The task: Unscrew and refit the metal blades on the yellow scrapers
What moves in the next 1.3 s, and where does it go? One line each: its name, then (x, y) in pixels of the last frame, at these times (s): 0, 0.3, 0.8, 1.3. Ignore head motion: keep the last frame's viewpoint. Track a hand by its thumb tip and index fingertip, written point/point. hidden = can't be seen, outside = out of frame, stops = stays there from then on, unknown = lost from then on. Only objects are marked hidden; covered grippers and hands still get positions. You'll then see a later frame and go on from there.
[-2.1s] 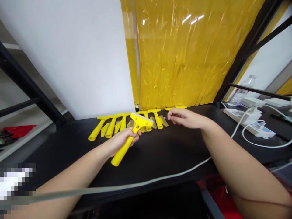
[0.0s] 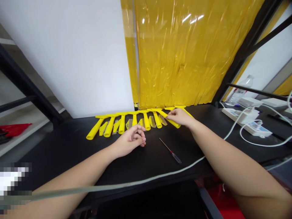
left hand: (147, 139)/(146, 132) (148, 144)/(148, 141) (148, 145)/(147, 144) (148, 145)/(147, 144)
right hand: (167, 118)/(169, 120) (166, 116)/(167, 116) (164, 116)/(165, 115) (167, 121)/(167, 116)

